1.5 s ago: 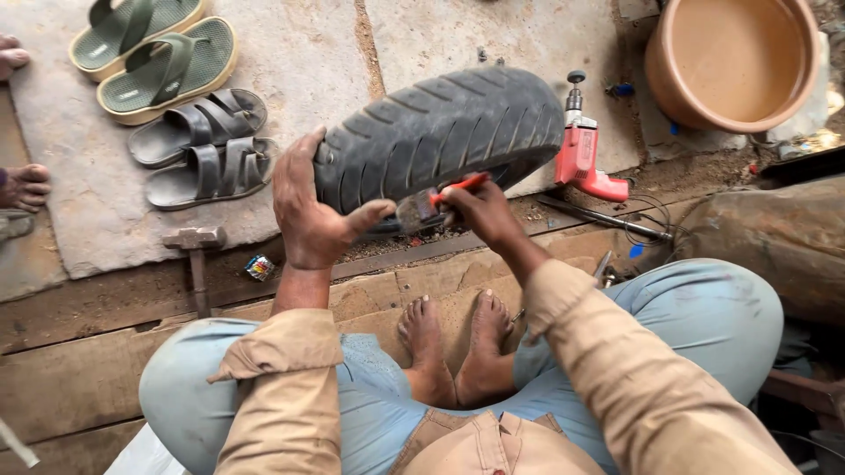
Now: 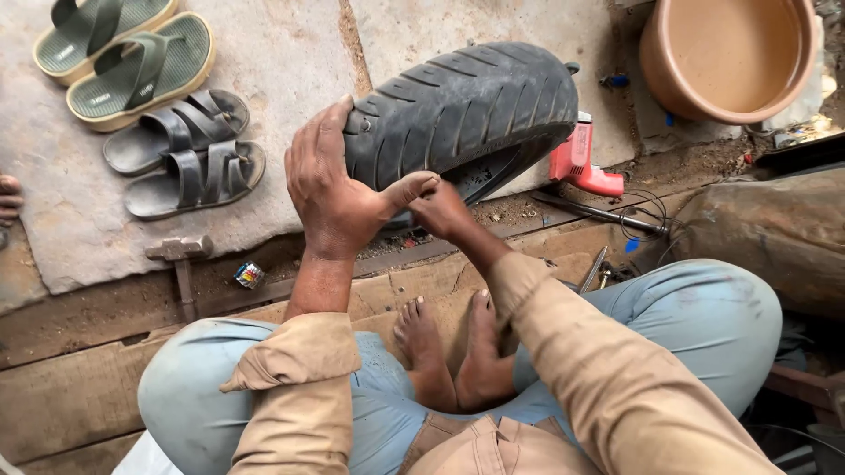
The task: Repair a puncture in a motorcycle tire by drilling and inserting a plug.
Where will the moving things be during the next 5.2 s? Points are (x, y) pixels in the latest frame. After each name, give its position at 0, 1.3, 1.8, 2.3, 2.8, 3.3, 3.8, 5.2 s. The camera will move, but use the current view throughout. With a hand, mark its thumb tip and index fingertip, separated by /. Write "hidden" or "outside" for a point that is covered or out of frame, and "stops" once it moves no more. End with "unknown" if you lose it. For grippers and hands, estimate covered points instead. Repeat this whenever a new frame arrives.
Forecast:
black motorcycle tire: (459, 121) (463, 119) (466, 144) (434, 180) (410, 190) (424, 194) (416, 194) (410, 185)
red electric drill: (576, 156) (577, 138) (636, 121) (590, 258) (448, 259) (460, 253) (443, 262) (439, 237)
left hand: (437, 182)/(348, 105) (430, 207)/(355, 109) (417, 247)/(355, 133) (385, 261)/(334, 145) (392, 265)/(289, 188) (409, 284)/(300, 189) (398, 266)/(302, 186) (386, 250)/(279, 200)
right hand: (404, 199)/(407, 203) (566, 192)/(594, 158) (621, 156)/(621, 157) (569, 264)/(548, 253) (446, 245)/(430, 252) (447, 235)/(450, 256) (427, 257)/(416, 283) (445, 227)/(435, 242)

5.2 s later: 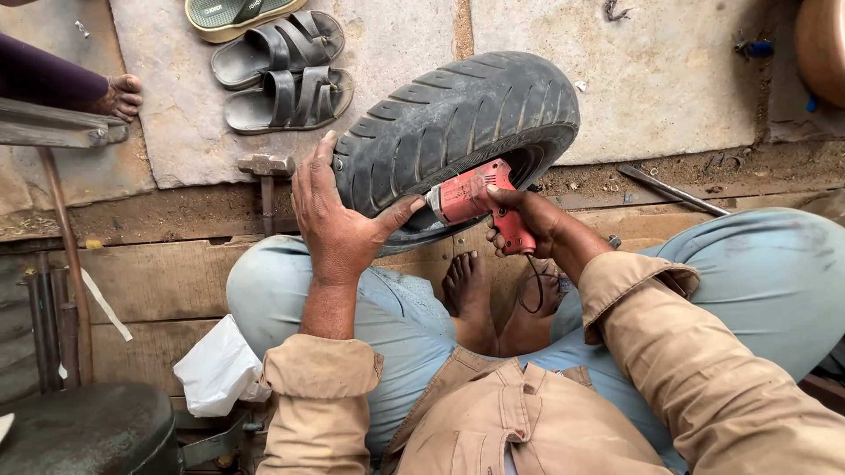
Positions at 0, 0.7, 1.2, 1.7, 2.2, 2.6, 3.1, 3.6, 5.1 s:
black motorcycle tire: (456, 139) (455, 139) (457, 143) (459, 144) (462, 145) (462, 148) (467, 147) (465, 146) (489, 141)
red electric drill: (475, 195) (481, 197) (476, 202) (469, 203) (466, 206) (473, 204) (478, 207) (474, 209) (490, 209)
left hand: (421, 200)/(330, 135) (422, 197)/(331, 133) (430, 199)/(340, 133) (433, 200)/(343, 134) (435, 202)/(347, 135) (438, 200)/(350, 134) (443, 202)/(356, 133) (445, 205)/(357, 135) (451, 212)/(363, 138)
right hand: (494, 190)/(482, 203) (492, 193)/(490, 212) (488, 195)/(481, 210) (480, 196)/(479, 213) (474, 199)/(475, 218) (481, 198)/(484, 217) (482, 200)/(486, 220) (475, 201)/(479, 223) (482, 201)/(465, 213)

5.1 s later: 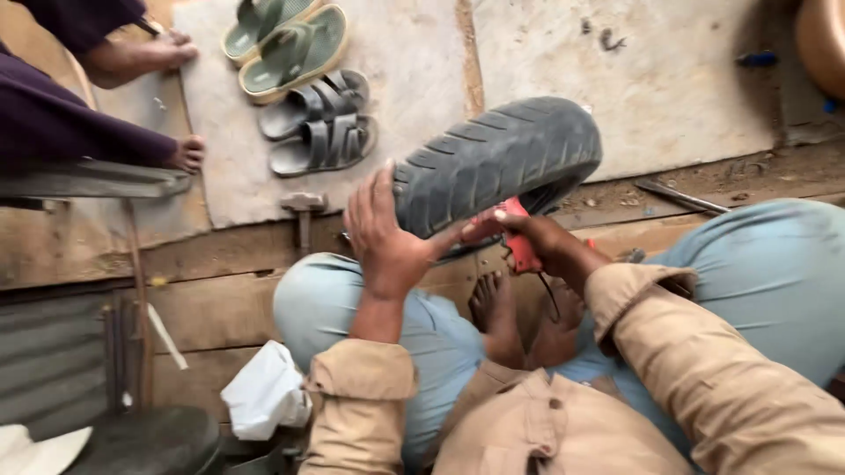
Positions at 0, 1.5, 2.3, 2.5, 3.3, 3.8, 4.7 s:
black motorcycle tire: (495, 165) (490, 165) (516, 109) (500, 100) (515, 175) (513, 173) (499, 228)
red electric drill: (499, 224) (740, 211) (667, 93) (661, 90) (675, 118) stops
left hand: (465, 230)/(382, 170) (481, 199)/(391, 144) (502, 129)/(456, 113) (460, 110)/(461, 99) (477, 152)/(488, 100) (460, 125)/(485, 80) (482, 195)/(457, 205)
right hand: (495, 220)/(479, 233) (782, 247)/(759, 262) (687, 137)/(691, 106) (690, 132)/(691, 96) (648, 312)/(649, 315) (628, 293)/(635, 289) (576, 210)/(546, 169)

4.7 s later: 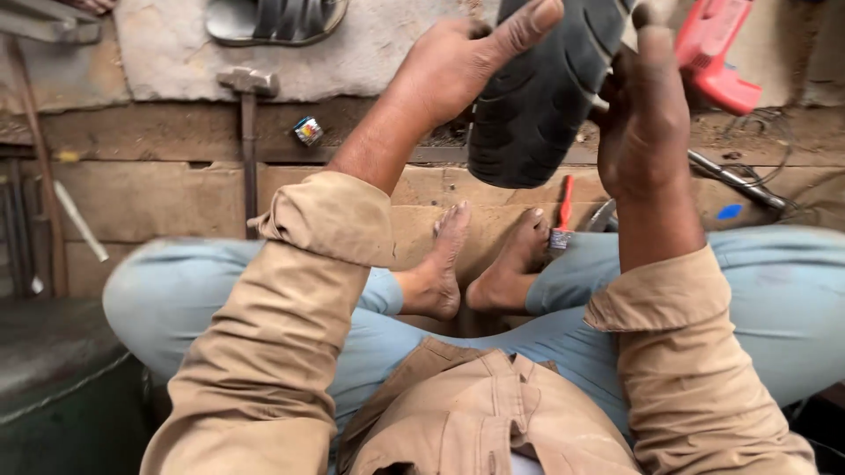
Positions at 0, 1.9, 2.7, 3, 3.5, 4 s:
black motorcycle tire: (548, 86) (557, 86) (593, 14) outside (518, 39) (523, 41)
black-handled tire reamer tool: (644, 224) (644, 224) (644, 224) (640, 221) (788, 205) (724, 282)
left hand: (538, 28)/(490, 67) outside (605, 4)/outside outside outside outside
right hand: (680, 32)/(628, 4) (652, 253)/(683, 276) (657, 241)/(666, 233) (659, 230)/(666, 226) (729, 213)/(788, 198) (678, 269)/(718, 230)

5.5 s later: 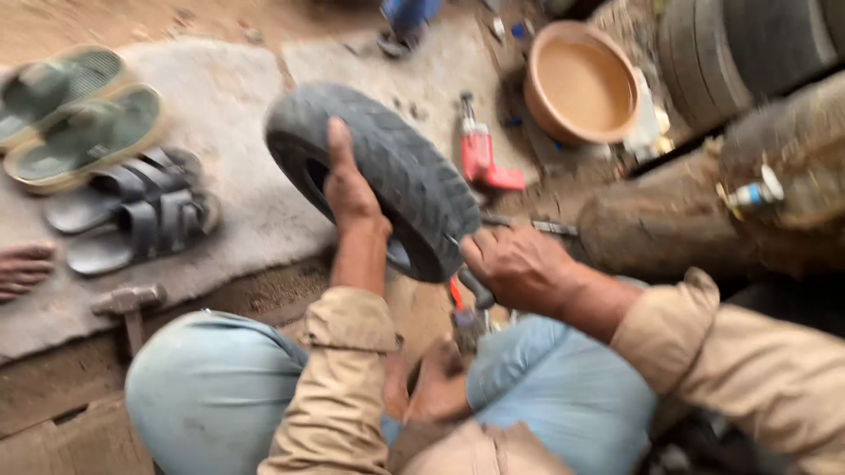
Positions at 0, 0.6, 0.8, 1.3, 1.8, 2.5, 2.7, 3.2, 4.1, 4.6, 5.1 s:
black motorcycle tire: (376, 178) (393, 185) (385, 194) (378, 173) (372, 171) (346, 191) (361, 190) (387, 188) (383, 176) stops
black-handled tire reamer tool: (475, 280) (465, 280) (473, 280) (448, 245) (447, 234) (433, 254) (448, 255) (494, 259) (473, 235) (450, 240) (453, 252)
left hand: (331, 129)/(365, 126) (363, 137)/(369, 150) (349, 138)/(365, 135) (327, 103)/(343, 123) (314, 105)/(325, 122) (290, 131)/(316, 153) (320, 140)/(255, 162) (438, 166)/(414, 141) (384, 148)/(364, 128) (383, 150)/(363, 128) (371, 146)/(361, 127)
right hand: (488, 275)/(485, 264) (458, 287)/(446, 269) (443, 275)/(449, 265) (552, 281)/(550, 271) (515, 301)/(503, 292) (489, 314)/(465, 300) (479, 283)/(438, 258) (518, 253)/(543, 221) (444, 265)/(454, 226) (445, 264)/(434, 222) (471, 239)/(454, 226)

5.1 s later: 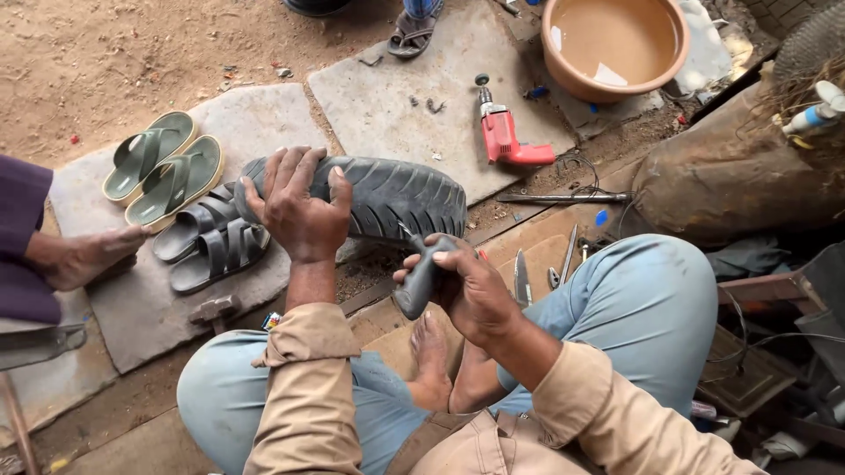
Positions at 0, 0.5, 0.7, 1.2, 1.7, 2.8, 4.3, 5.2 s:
black motorcycle tire: (357, 198) (350, 197) (325, 185) (334, 199) (356, 217) (354, 251) (351, 224) (352, 216)
black-handled tire reamer tool: (425, 270) (472, 325) (533, 331) (481, 274) (477, 249) (433, 278) (457, 237) (432, 227)
left hand: (337, 173)/(326, 155) (318, 158)/(315, 147) (269, 153)/(257, 142) (292, 181)/(274, 164) (353, 197)/(330, 177) (385, 253)/(371, 224) (347, 183)/(351, 173) (346, 170)/(356, 173)
right hand: (442, 256)/(428, 242) (482, 321)/(463, 299) (516, 350)/(515, 304) (456, 289)/(453, 253) (465, 242)/(461, 215) (425, 288)/(424, 242) (454, 230)/(455, 209) (433, 221)/(417, 198)

